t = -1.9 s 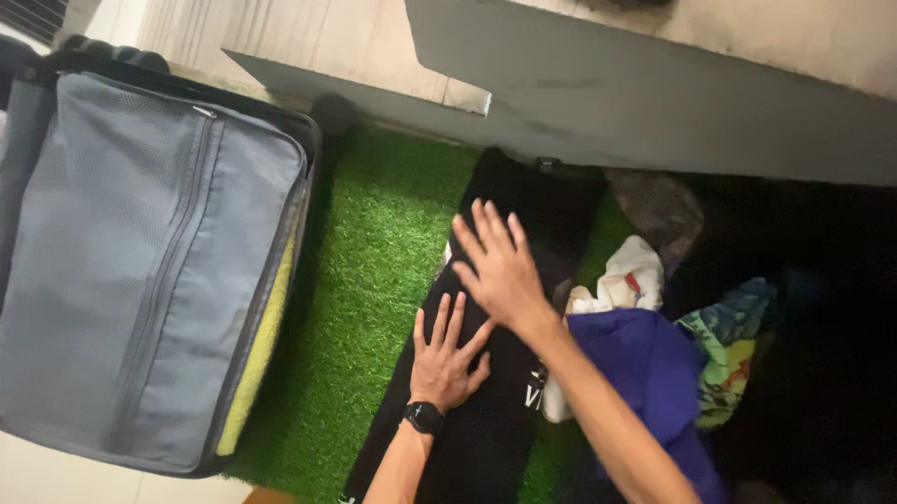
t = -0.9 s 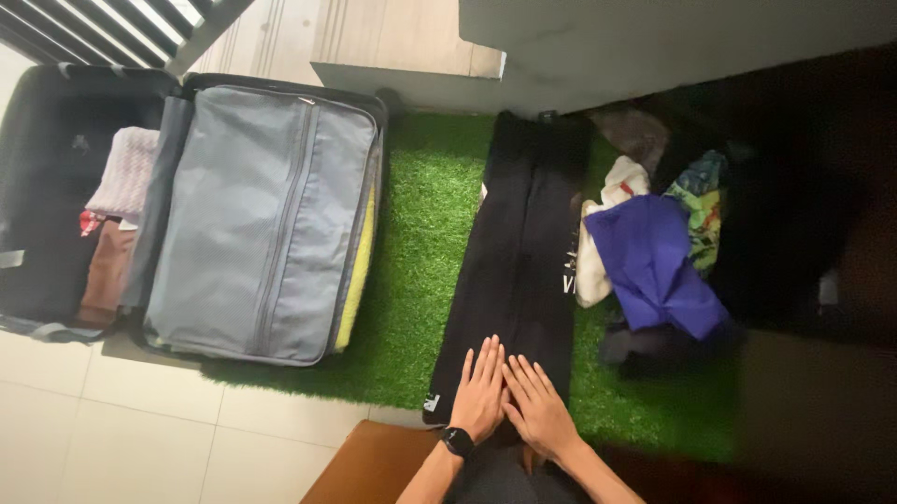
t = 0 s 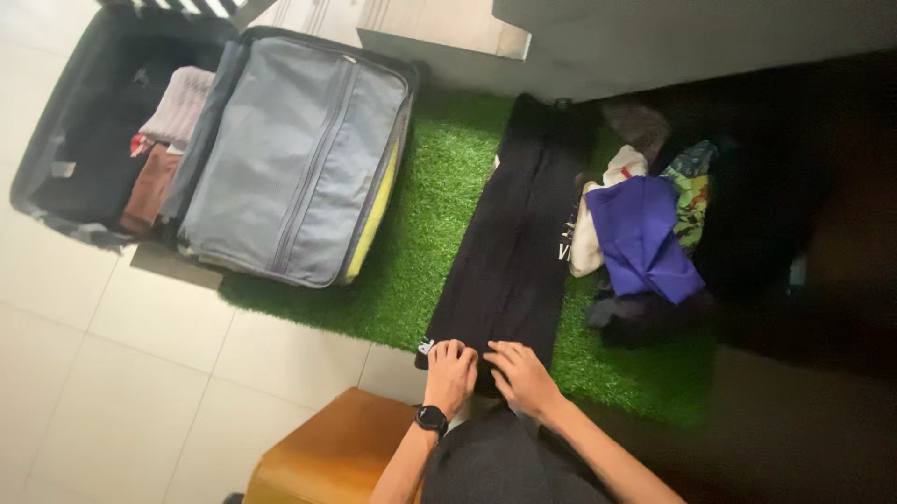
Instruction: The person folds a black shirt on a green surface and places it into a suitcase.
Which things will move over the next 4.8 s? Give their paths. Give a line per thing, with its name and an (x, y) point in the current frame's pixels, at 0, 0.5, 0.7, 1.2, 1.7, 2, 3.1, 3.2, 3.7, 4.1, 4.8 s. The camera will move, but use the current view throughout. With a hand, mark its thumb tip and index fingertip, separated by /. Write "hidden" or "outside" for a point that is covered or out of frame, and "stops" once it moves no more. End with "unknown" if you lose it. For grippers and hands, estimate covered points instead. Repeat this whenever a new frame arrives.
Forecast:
black printed T-shirt: (519, 241) (517, 245) (515, 247) (516, 244) (519, 245) (524, 253) (523, 254) (523, 247) (534, 202) (527, 205) (524, 206)
left hand: (474, 364)/(473, 356) (476, 360)/(472, 353) (477, 368)/(479, 360) (479, 357)/(472, 352) (439, 353)/(415, 336) (437, 365)/(424, 360) (452, 360)/(437, 345) (454, 348)/(431, 311) (468, 219)/(483, 235) (455, 238)/(439, 233) (452, 258)/(447, 260)
right hand: (494, 376)/(487, 355) (494, 346)/(494, 339) (489, 316)/(492, 328) (485, 330)/(494, 329) (506, 347)/(513, 356) (535, 406)/(559, 420) (541, 392)/(530, 384) (553, 389)/(533, 373) (562, 267)/(554, 278) (567, 269)/(571, 276) (549, 300)/(551, 302)

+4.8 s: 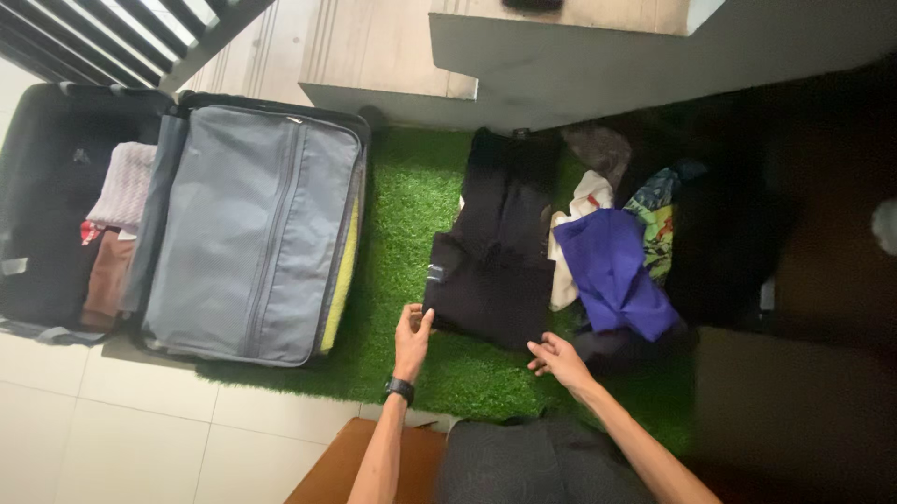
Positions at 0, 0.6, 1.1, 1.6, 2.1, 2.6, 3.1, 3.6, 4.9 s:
black printed T-shirt: (498, 249) (467, 322) (460, 335) (461, 324) (462, 311) (465, 314) (464, 313) (467, 318) (467, 321)
left hand: (430, 311)/(425, 311) (396, 395)/(387, 391) (416, 362)/(417, 337) (438, 323)/(434, 322) (445, 328)/(444, 322) (451, 323)/(452, 319) (443, 311)/(442, 308) (442, 318)/(436, 318) (406, 316)/(400, 313)
right hand: (531, 343)/(534, 340) (498, 422)/(507, 426) (495, 383)/(501, 364) (485, 335)/(487, 332) (463, 340)/(466, 323) (465, 328)/(471, 323) (490, 333)/(499, 331) (509, 338)/(513, 339) (517, 341)/(518, 335)

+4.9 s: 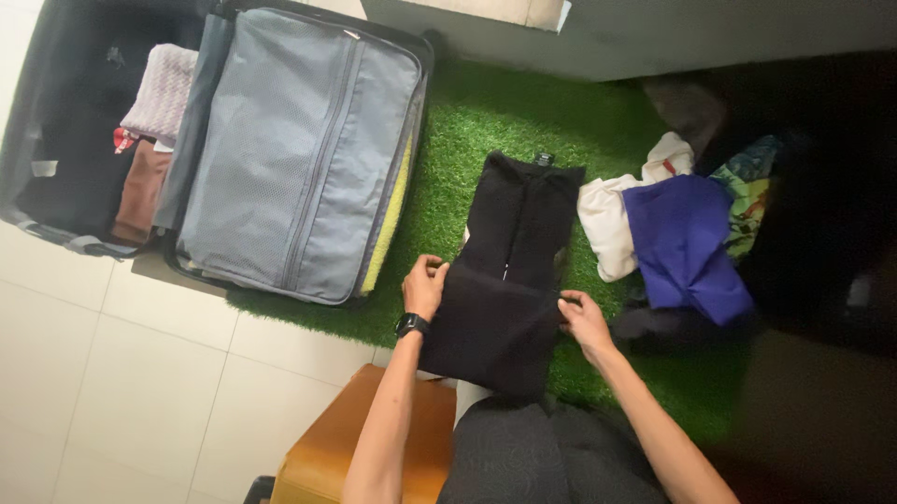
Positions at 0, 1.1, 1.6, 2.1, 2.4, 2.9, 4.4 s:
black printed T-shirt: (507, 276) (507, 275) (503, 291) (516, 241) (511, 239) (522, 245) (493, 218)
left hand: (444, 266)/(437, 262) (440, 331)/(430, 327) (431, 346)/(435, 337) (450, 221)/(443, 220) (465, 210)/(452, 211) (468, 242)/(454, 220) (443, 176)/(442, 195)
right hand: (559, 300)/(559, 293) (541, 394)/(531, 365) (563, 389)/(552, 375) (591, 233)/(581, 230) (574, 208)/(574, 205) (571, 254)/(565, 243) (542, 168)/(549, 192)

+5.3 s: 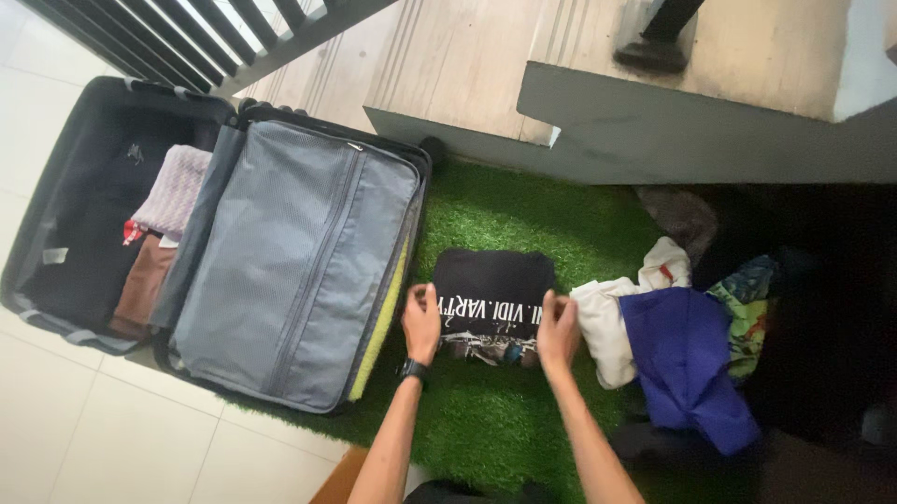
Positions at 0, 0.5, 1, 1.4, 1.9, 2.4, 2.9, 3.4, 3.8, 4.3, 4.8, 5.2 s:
black printed T-shirt: (492, 305) (493, 314) (490, 316) (490, 316) (490, 316) (490, 316) (490, 318) (486, 326) (501, 381) (498, 343) (498, 348) (499, 351)
left hand: (430, 285)/(430, 288) (438, 326)/(430, 326) (476, 329)/(476, 299) (497, 337)/(487, 296) (466, 291)/(457, 261) (460, 286)/(426, 260) (449, 350)/(431, 345) (452, 342)/(452, 342) (430, 312)/(441, 351) (463, 367)/(435, 348) (450, 355)/(441, 360) (446, 361)/(436, 355)
right hand: (549, 293)/(552, 302) (539, 338)/(552, 329) (510, 315)/(525, 282) (491, 314)/(495, 276) (487, 302)/(496, 268) (490, 308)/(506, 264) (511, 387)/(509, 349) (516, 381)/(519, 343) (550, 327)/(543, 310) (520, 372)/(551, 355) (543, 366)/(534, 370) (544, 375)/(551, 374)

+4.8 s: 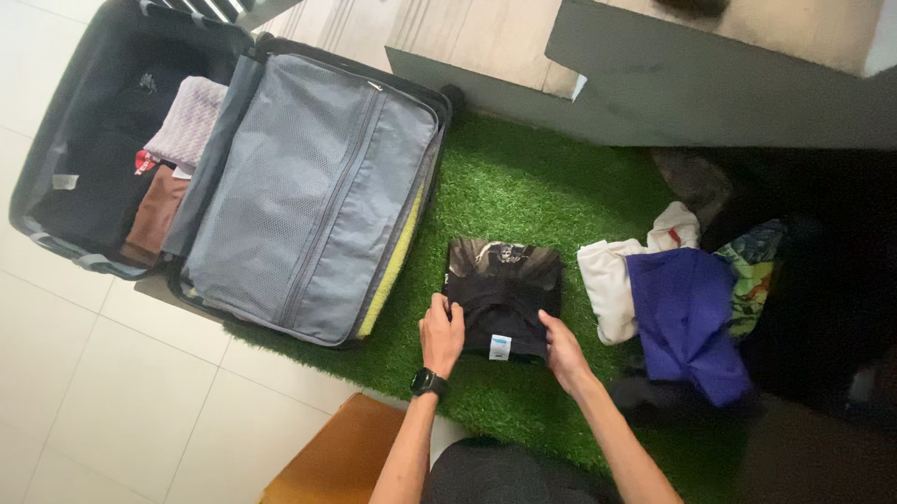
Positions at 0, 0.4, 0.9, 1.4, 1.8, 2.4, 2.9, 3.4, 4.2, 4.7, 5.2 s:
left hand: (455, 302)/(446, 307) (451, 307)/(441, 302) (456, 249)/(453, 259) (454, 261)/(445, 267) (446, 246)/(449, 258) (449, 252)/(447, 263) (444, 289)/(440, 294) (443, 300)/(440, 305) (444, 306)/(438, 321) (443, 297)/(429, 291) (455, 251)/(450, 260)
right hand: (545, 319)/(536, 324) (546, 326)/(553, 327) (556, 265)/(556, 278) (552, 276)/(564, 284) (558, 263)/(556, 283) (555, 278)/(566, 281) (561, 306)/(559, 316) (559, 312)/(566, 317) (563, 322)/(571, 330) (569, 308)/(589, 303) (549, 265)/(561, 266)

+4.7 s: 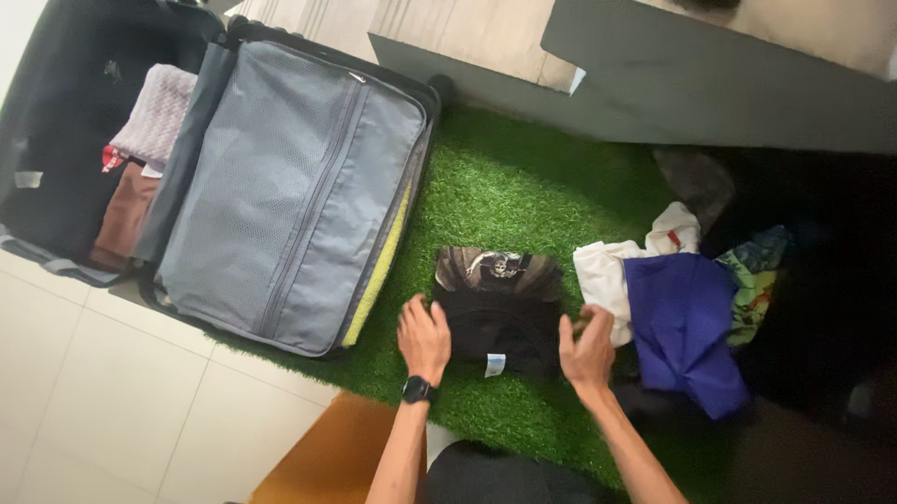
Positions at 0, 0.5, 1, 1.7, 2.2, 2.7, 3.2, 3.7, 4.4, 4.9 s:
black printed T-shirt: (498, 309) (501, 307) (498, 309) (513, 287) (508, 284) (488, 319) (492, 319) (490, 320) (487, 314) (489, 313)
left hand: (435, 303)/(420, 296) (447, 254)/(442, 262) (450, 261)/(433, 260) (504, 376)/(485, 355) (440, 284)/(422, 265) (443, 353)/(436, 352) (436, 295)/(428, 287) (434, 270)/(427, 268) (429, 258)/(427, 256) (437, 254)/(421, 246)
right hand: (565, 316)/(586, 309) (545, 266)/(557, 266) (547, 262)/(559, 260) (449, 283)/(442, 269) (542, 333)/(552, 335) (540, 323)/(559, 305) (530, 267)/(533, 260) (526, 264)/(530, 259) (528, 247)/(532, 245) (528, 250)/(548, 235)

